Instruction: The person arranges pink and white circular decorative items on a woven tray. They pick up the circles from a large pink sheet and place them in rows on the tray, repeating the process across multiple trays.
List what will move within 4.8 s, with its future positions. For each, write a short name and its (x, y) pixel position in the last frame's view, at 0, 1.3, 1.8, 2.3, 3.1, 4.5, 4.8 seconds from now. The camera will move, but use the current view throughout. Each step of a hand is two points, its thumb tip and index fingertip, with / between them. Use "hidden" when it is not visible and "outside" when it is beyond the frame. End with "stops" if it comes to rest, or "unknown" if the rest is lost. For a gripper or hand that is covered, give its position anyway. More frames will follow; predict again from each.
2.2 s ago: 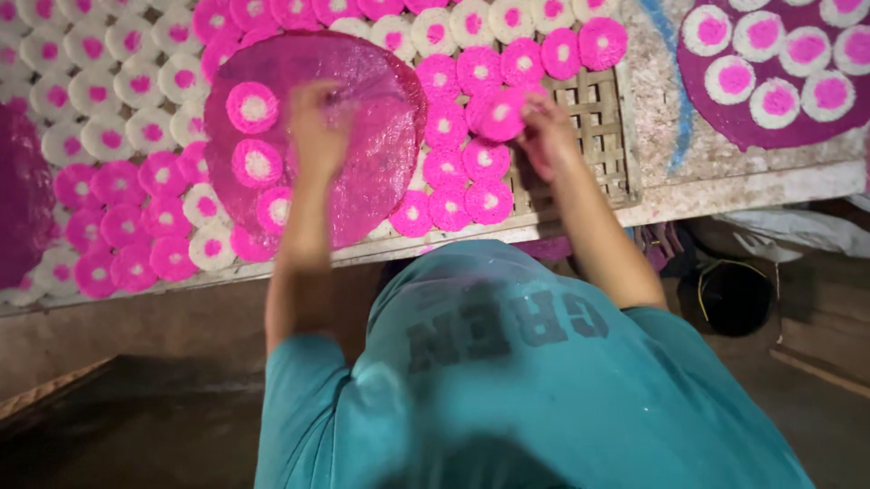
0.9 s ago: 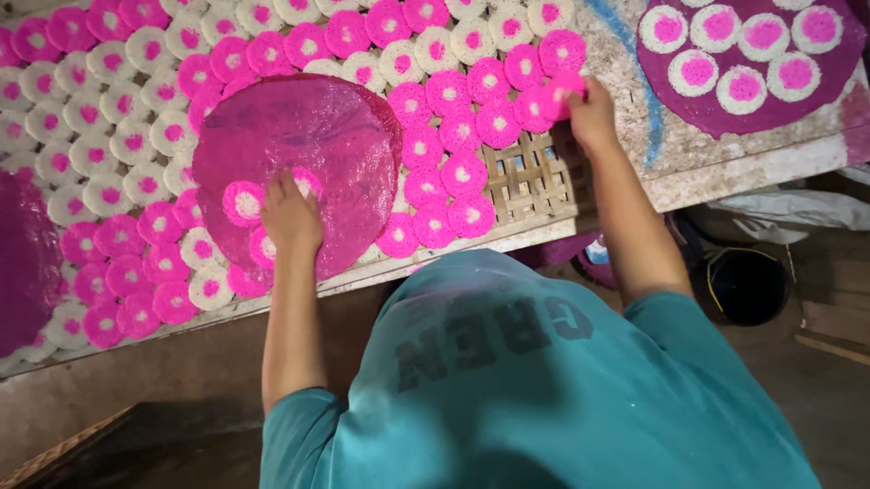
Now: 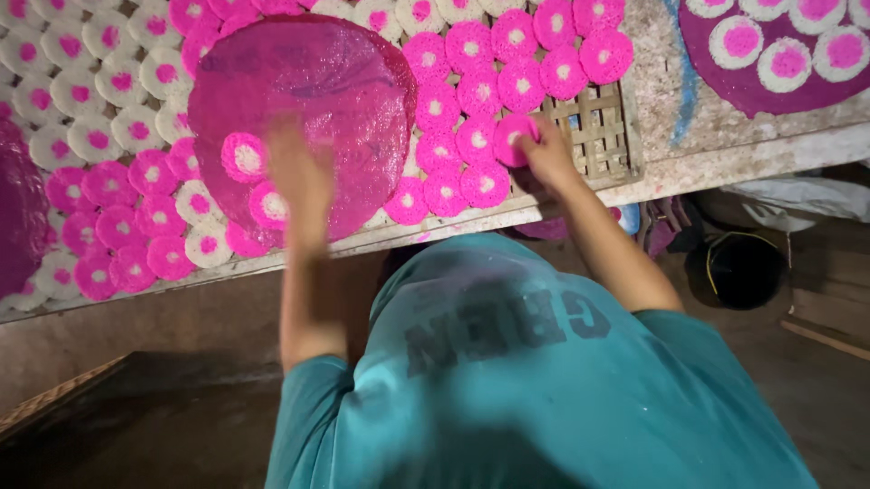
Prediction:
translucent pink round sheet: (302, 129) (302, 129) (278, 141) (305, 148) (245, 156) hidden hidden
pink disc with white center: (515, 140) (444, 182) stops
pink disc with white center: (245, 158) (450, 212) (446, 222) (441, 233) stops
pink disc with white center: (270, 205) (270, 205) (260, 211) (354, 215) (518, 140) (484, 172) (484, 172)
pink disc with white center: hidden hidden hidden hidden hidden (365, 117) (509, 184)
left hand: (328, 139)/(297, 109) (255, 214)/(219, 189) (251, 231)/(231, 224) (341, 234)/(320, 203) (153, 213)/(123, 180) (310, 104)/(293, 62) (294, 85)/(279, 65)
right hand: (514, 135)/(512, 121) (483, 197)/(486, 175) (442, 201)/(447, 177) (384, 203)/(370, 204) (547, 128)/(557, 105) (415, 106)/(417, 107) (535, 174)/(548, 157)

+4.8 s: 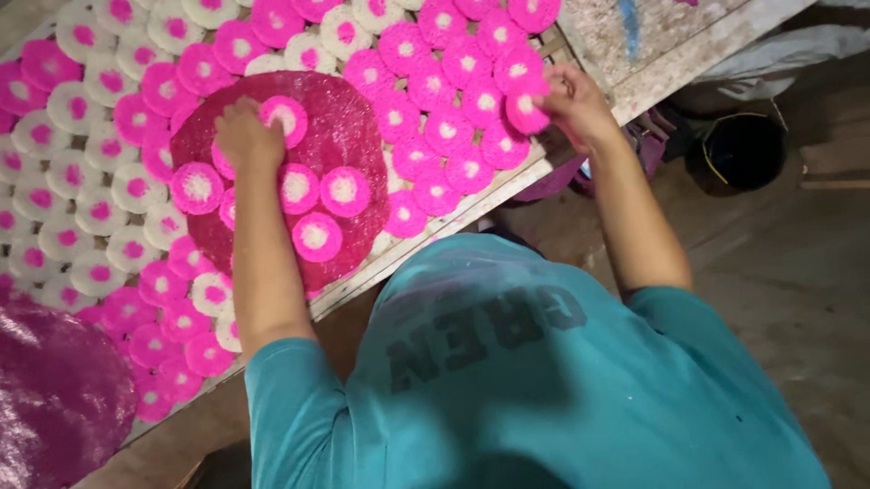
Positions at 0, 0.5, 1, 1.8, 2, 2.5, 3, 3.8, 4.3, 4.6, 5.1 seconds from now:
dark red round sheet: (281, 179) (281, 179) (281, 179) (281, 179) (281, 179) (281, 179) (208, 222) outside outside outside outside
pink disc with white center: (527, 105) (516, 131) (525, 130) (525, 130) (525, 130) (525, 130) hidden hidden hidden hidden hidden
pink disc with white center: (281, 122) (328, 130) (530, 85) (531, 57) (531, 57) (531, 57) (531, 57) hidden hidden hidden hidden
pink disc with white center: (296, 187) (296, 187) (383, 173) (477, 158) (557, 110) (522, 103) (520, 115) hidden hidden hidden hidden
left hand: (278, 122)/(257, 109) (345, 123)/(335, 127) (310, 180)/(274, 161) (445, 191)/(428, 168) (391, 191)/(371, 168) (285, 251)/(260, 243) (202, 291)/(172, 293) outside (6, 406)/outside outside outside
right hand: (534, 101)/(539, 81) (490, 139)/(488, 124) (538, 86)/(541, 62) (493, 140)/(476, 133) (560, 97)/(557, 73) (517, 88)/(522, 58) (309, 120)/(304, 82) outside (72, 244)/(65, 226) (94, 256)/(84, 232) outside

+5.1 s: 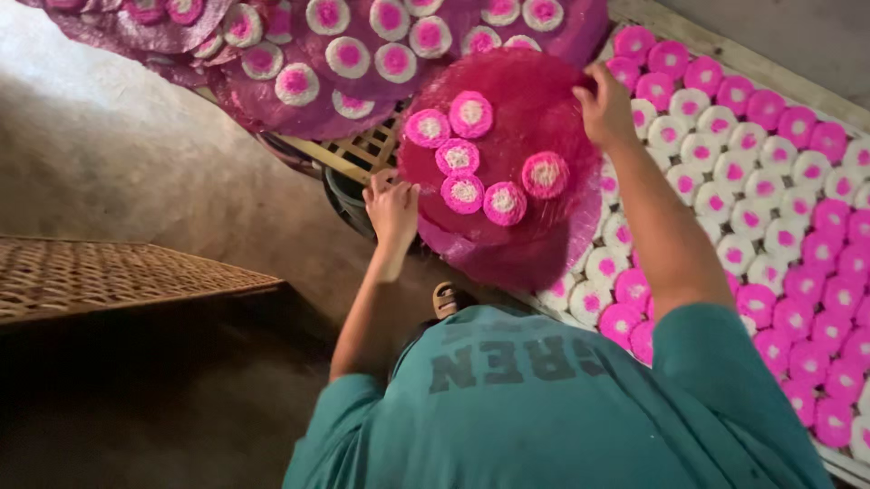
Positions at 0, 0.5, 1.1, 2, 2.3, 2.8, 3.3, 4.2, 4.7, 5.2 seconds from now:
dark red round sheet: (500, 143) (352, 66) stops
stack of magenta round sheets: (523, 258) (523, 258) (499, 186) (605, 160) (698, 340) outside (738, 478) (747, 473) stops
woven bamboo tray of discs: (748, 238) (748, 238) (748, 238) (748, 238) (748, 238) (748, 238) (748, 238) (748, 238) (748, 238) (708, 300)
left hand: (416, 191)/(410, 191) (312, 123)/(299, 109) (432, 181)/(410, 176) (520, 187)/(573, 156) (657, 316)/(754, 335) (620, 329)/(642, 300) (759, 428)/(781, 409) (668, 388)/(669, 377) (507, 307)/(506, 301) (533, 297)/(526, 303)
right hand: (575, 89)/(584, 77) (512, 62)/(521, 26) (522, 123)/(532, 112) (590, 187)/(640, 90) (753, 413)/(743, 338) outside (758, 487)/(767, 483) (725, 453)/(721, 445) (660, 430)/(646, 406) (632, 389)/(638, 357)

